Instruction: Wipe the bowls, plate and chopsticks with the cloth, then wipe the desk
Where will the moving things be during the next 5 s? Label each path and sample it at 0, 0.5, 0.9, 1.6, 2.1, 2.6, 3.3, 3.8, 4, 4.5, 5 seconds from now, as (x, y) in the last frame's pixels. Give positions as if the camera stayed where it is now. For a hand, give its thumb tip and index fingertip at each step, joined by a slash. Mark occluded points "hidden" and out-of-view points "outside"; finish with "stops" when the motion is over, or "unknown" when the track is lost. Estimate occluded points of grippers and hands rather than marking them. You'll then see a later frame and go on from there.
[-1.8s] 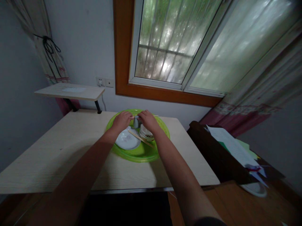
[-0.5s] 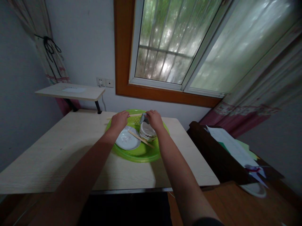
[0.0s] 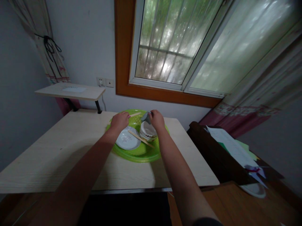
gray cloth: (146, 117) (143, 117) (140, 120) (148, 116) (142, 119) (144, 119) (139, 118) (142, 118) (137, 119) (141, 118) (137, 115)
left hand: (129, 116)/(129, 118) (133, 120)/(132, 121) (132, 120)/(132, 121) (126, 114)/(126, 115) (129, 116)/(130, 116) (127, 114)/(129, 115) (129, 114)/(131, 114) (129, 113)/(130, 114) (132, 115)/(133, 116) (128, 113)/(130, 113) (125, 111)/(127, 111)
right hand: (149, 113)/(149, 113) (143, 114)/(144, 115) (141, 119)/(141, 118) (149, 115)/(148, 113) (142, 119)/(141, 117) (145, 119)/(143, 116) (140, 118)/(139, 115) (142, 119)/(141, 115) (138, 120)/(137, 116) (142, 119)/(142, 116) (142, 116)/(143, 111)

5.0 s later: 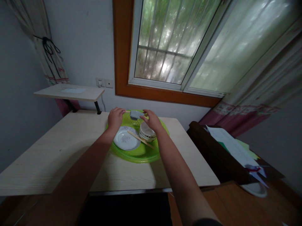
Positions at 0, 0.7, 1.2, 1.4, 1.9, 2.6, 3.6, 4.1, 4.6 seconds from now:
gray cloth: (136, 115) (134, 119) (129, 117) (129, 117) (133, 117) (127, 115) (132, 120) stops
left hand: (124, 111)/(126, 112) (134, 119)/(134, 115) (128, 115)/(128, 113) (128, 115)/(128, 114) (132, 116)/(132, 114) (127, 114)/(128, 113) (132, 117)/(131, 115) (132, 118)/(131, 116) (134, 120)/(133, 118)
right hand: (141, 117)/(142, 111) (140, 117)/(138, 115) (145, 113)/(145, 113) (146, 113)/(145, 113) (142, 114)/(139, 114) (147, 112)/(146, 113) (145, 114)/(145, 114) (143, 114)/(143, 113) (137, 118)/(137, 115)

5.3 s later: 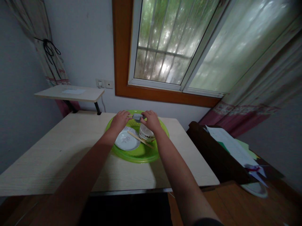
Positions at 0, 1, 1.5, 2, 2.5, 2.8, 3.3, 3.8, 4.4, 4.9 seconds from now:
gray cloth: (138, 117) (144, 117) (136, 121) (143, 118) (140, 119) (146, 117) (138, 118) (148, 117) (139, 121) (137, 124)
left hand: (131, 118)/(130, 116) (125, 112)/(126, 113) (133, 117)/(133, 118) (127, 114)/(128, 115) (130, 116)/(130, 117) (127, 115)/(127, 116) (131, 119)/(132, 120) (126, 117)/(128, 117) (132, 121)/(131, 121) (134, 121)/(132, 121)
right hand: (141, 118)/(141, 116) (145, 116)/(144, 113) (136, 121)/(135, 117) (144, 118)/(143, 114) (141, 119)/(139, 115) (146, 118)/(146, 115) (139, 118)/(137, 117) (147, 115)/(147, 113) (140, 116)/(138, 117) (138, 121)/(137, 119)

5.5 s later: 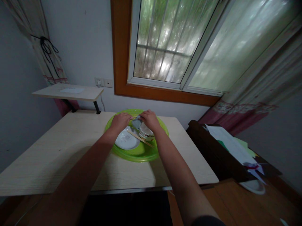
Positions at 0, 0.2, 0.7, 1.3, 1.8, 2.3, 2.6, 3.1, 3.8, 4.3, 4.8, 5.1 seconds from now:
gray cloth: (137, 122) (133, 125) (138, 120) (142, 117) (132, 125) (138, 120) (132, 125) (137, 122) (139, 120) (133, 125) stops
left hand: (132, 119)/(131, 119) (132, 118)/(132, 118) (128, 114)/(128, 115) (126, 113)/(127, 114) (133, 117)/(132, 118) (129, 114)/(129, 115) (132, 117)/(132, 118) (129, 115)/(129, 115) (127, 113)/(128, 114) (131, 116)/(131, 117) (132, 117)/(132, 118) (128, 115)/(130, 116)
right hand: (140, 118)/(139, 116) (137, 118)/(136, 117) (144, 116)/(143, 113) (147, 114)/(146, 112) (137, 118)/(135, 116) (143, 115)/(142, 113) (137, 118)/(136, 116) (141, 116)/(140, 114) (144, 116)/(143, 114) (138, 117)/(137, 115) (138, 118)/(136, 116) (140, 116)/(139, 114)

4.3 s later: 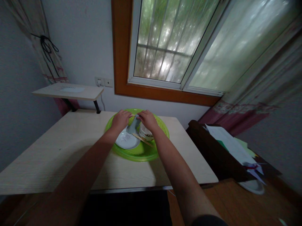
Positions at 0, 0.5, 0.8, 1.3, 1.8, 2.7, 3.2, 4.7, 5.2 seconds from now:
gray cloth: (134, 124) (134, 124) (136, 124) (146, 114) (139, 125) (135, 144) stops
pair of wooden chopsticks: (133, 114) (133, 116) (132, 113) (129, 108) (129, 109) (128, 107) (128, 107) (134, 147) (134, 147)
pair of wooden chopsticks: (140, 139) (140, 139) (140, 139) (140, 139) (140, 139) (139, 137) (133, 135) (135, 145) (130, 146)
left hand: (131, 116)/(131, 117) (132, 117)/(132, 118) (129, 114)/(130, 116) (120, 111)/(122, 113) (120, 112)/(122, 113) (118, 111)/(120, 111) (119, 111)/(121, 112) (129, 130)/(129, 132) (126, 127)/(125, 126)
right hand: (138, 117)/(137, 115) (138, 118)/(136, 116) (140, 116)/(139, 114) (153, 109)/(152, 108) (146, 111)/(143, 112) (133, 131)/(135, 130) (132, 132)/(132, 130) (143, 139)/(142, 140) (135, 152)/(133, 148)

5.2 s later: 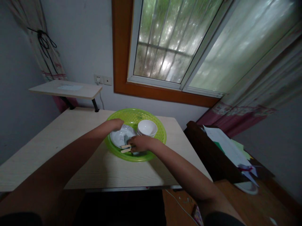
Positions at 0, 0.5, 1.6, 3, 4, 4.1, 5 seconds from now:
pair of wooden chopsticks: (127, 146) hidden (134, 146) stops
white plate: (123, 136) (123, 133) (125, 132) (124, 131) (128, 132) (128, 132) (132, 133)
left hand: (124, 126)/(123, 126) (122, 121)/(124, 123) (127, 119)/(127, 120) (115, 142)/(119, 138) unknown
right hand: (132, 152)/(130, 148) (127, 154)/(130, 154) (152, 124)/(153, 121) (146, 134)/(145, 132) (146, 129)/(145, 126) (146, 128)/(145, 125) (144, 126)/(143, 125)

